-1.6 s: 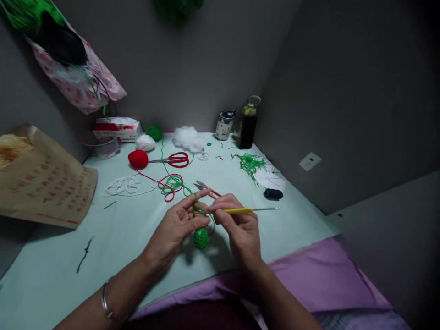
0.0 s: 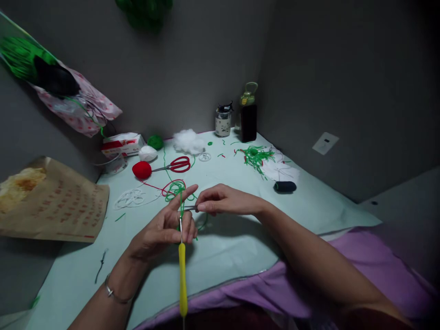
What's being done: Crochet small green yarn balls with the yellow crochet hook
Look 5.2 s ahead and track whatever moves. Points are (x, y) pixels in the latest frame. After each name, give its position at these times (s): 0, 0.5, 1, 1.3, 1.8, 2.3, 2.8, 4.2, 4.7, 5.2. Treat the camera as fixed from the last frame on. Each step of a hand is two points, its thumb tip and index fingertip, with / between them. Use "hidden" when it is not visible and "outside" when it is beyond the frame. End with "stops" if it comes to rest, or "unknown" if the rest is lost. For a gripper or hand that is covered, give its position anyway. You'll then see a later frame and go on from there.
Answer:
yellow crochet hook: (183, 278) (184, 272) (194, 210) (193, 191) (206, 189) (200, 194) (198, 191) (220, 171) (197, 194) (213, 177)
small green crocheted ball: hidden hidden hidden (176, 207) (182, 212) (179, 210) hidden hidden (205, 158) (205, 158)
orange thread snips: (198, 208) (200, 203) (206, 186) stops
green yarn strand: (176, 191) (175, 192) (177, 194) (176, 194) (172, 193) (169, 193) (171, 191) (164, 192) (163, 191) (173, 196)
left hand: (186, 236)/(198, 187) (187, 231)/(197, 186) (188, 199)/(182, 180) (190, 202)/(184, 182) (193, 209)/(194, 192) (189, 204)/(192, 207) (195, 216)/(191, 221) (173, 193)/(193, 207) (171, 190)/(197, 210) (150, 180)/(176, 183)
right hand: (197, 209)/(200, 215) (200, 205)/(201, 211) (189, 218)/(195, 215) (190, 192)/(196, 198) (192, 192)/(199, 191) (190, 199)/(197, 206) (187, 197)/(202, 201) (205, 172)/(203, 172) (183, 194)/(173, 196) (195, 177)/(189, 183)

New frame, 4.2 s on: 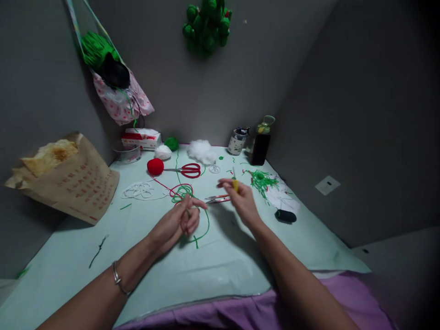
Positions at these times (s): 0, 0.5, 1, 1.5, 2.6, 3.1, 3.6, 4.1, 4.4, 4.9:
yellow crochet hook: (236, 186) (212, 202) (229, 190) (212, 204) (222, 172) (212, 196) (212, 200) (209, 203) (205, 206) (215, 194)
small green crocheted ball: hidden (221, 171) (221, 171) (221, 171) (208, 172) (193, 199) (191, 201) (192, 207) (189, 204) (195, 195)
green yarn strand: (184, 192) (184, 191) (189, 197) (182, 205) (179, 190) (180, 190) (180, 190) (180, 193) (179, 192) (179, 189)
left hand: (193, 195)/(206, 212) (191, 192)/(209, 216) (173, 178)/(194, 186) (164, 179)/(189, 183) (190, 194)/(192, 195) (192, 195)/(190, 195) (188, 191)/(197, 195) (195, 199)/(195, 200) (192, 193)/(193, 200) (198, 207)/(192, 193)
right hand: (223, 183)/(218, 183) (203, 199)/(188, 198) (215, 185)/(204, 190) (193, 209)/(196, 214) (208, 173)/(209, 171) (196, 201)/(197, 197) (195, 204)/(193, 196) (193, 211)/(188, 205) (189, 211)/(187, 199) (195, 202)/(198, 192)

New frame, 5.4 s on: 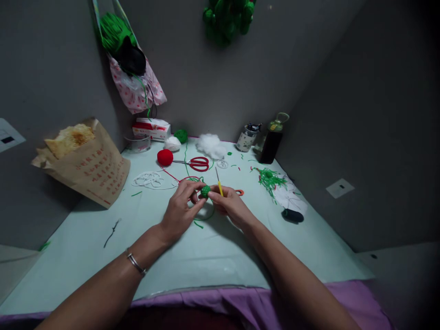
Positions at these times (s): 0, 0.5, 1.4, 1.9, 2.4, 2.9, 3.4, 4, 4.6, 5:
yellow crochet hook: (221, 190) (218, 193) (217, 190) (212, 190) (211, 193) (210, 192) (212, 191) (210, 190) (211, 188) (255, 172)
small green crocheted ball: (206, 191) (207, 191) (205, 190) (205, 192) (207, 196) (206, 193) (206, 194) (203, 194) (203, 189) (250, 175)
green yarn strand: (193, 180) (194, 181) (192, 181) (193, 182) (193, 183) (194, 181) (194, 181) (194, 181) (195, 180) (200, 189)
left hand: (207, 200)/(209, 187) (207, 193)/(205, 189) (208, 193)/(207, 187) (210, 194)/(204, 193) (211, 202)/(203, 200) (208, 194)/(202, 196) (210, 196)/(208, 194) (207, 194)/(201, 195) (209, 194)/(205, 191) (186, 175)/(199, 180)
right hand: (207, 193)/(207, 196) (207, 198)/(204, 199) (206, 193)/(205, 199) (204, 193)/(204, 197) (206, 200)/(208, 200) (205, 198)/(207, 202) (208, 195)/(208, 200) (203, 194)/(208, 205) (206, 188)/(206, 202) (249, 171)/(252, 170)

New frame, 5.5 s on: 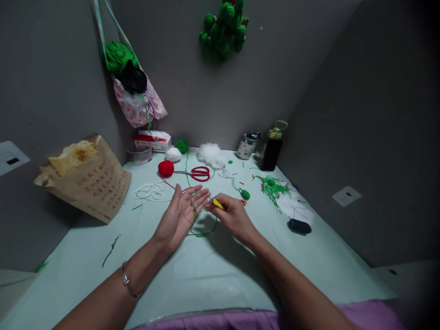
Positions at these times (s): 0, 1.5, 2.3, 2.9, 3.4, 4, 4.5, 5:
yellow crochet hook: (219, 204) (257, 184) (219, 211) (229, 197) (251, 186) (225, 205) (234, 196) (228, 206)
green yarn strand: (195, 209) (194, 198) (201, 204) (201, 204) (195, 199) (198, 200) stops
left hand: (180, 182)/(203, 184) (211, 208)/(220, 211) (201, 196)/(205, 198) (200, 195)/(208, 192) unknown
right hand: (206, 205)/(210, 212) (249, 183)/(247, 183) (206, 216)/(211, 227) (216, 199)/(215, 207) (236, 183)/(232, 188) (209, 207)/(207, 217) (221, 194)/(214, 202) (208, 209)/(210, 210)

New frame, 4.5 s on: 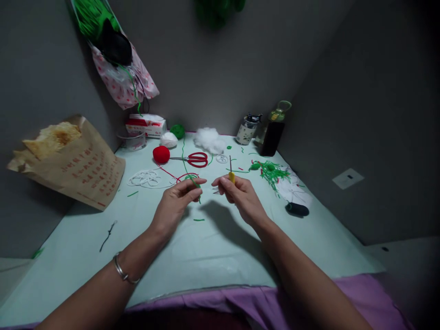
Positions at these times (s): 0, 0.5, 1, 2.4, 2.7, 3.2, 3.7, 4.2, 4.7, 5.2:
yellow crochet hook: (232, 180) (226, 190) (232, 186) (233, 184) (231, 187) (230, 190) (239, 188) (241, 188) (231, 210) (225, 218)
left hand: (204, 189)/(206, 182) (210, 198)/(213, 183) (205, 190)/(208, 180) (207, 193)/(210, 186) (208, 196)/(209, 188) (207, 197)/(208, 189) (206, 192)/(204, 178) (202, 188)/(201, 173) stops
right hand: (218, 178)/(211, 187) (205, 194)/(207, 195) (207, 190)/(207, 190) (210, 189)/(212, 189) (206, 190)/(209, 191) (204, 192)/(205, 192) (239, 166)/(220, 187) (217, 188)/(218, 188) (211, 201)/(204, 199) (213, 207)/(199, 195)

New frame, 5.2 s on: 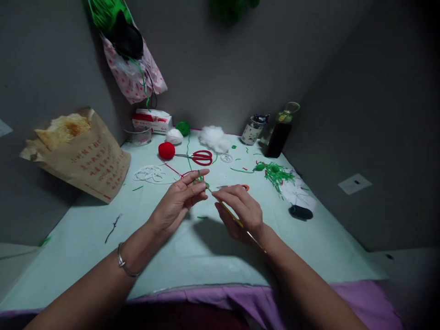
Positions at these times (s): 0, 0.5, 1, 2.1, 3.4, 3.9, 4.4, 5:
yellow crochet hook: (232, 216) (231, 207) (210, 183) (226, 209) (241, 190) (242, 204) (241, 211) (271, 206)
left hand: (209, 183)/(209, 171) (205, 181)/(204, 168) (187, 168)/(183, 160) (206, 181)/(203, 169) (209, 186)/(207, 171) (211, 188)/(208, 171) (220, 198)/(221, 181) (234, 234)/(243, 218)
right hand: (220, 205)/(208, 193) (218, 199)/(206, 192) (232, 177)/(222, 189) (218, 204)/(222, 214) (234, 188)/(224, 188) (224, 202)/(217, 194) (230, 208)/(221, 200) (268, 203)/(250, 214)

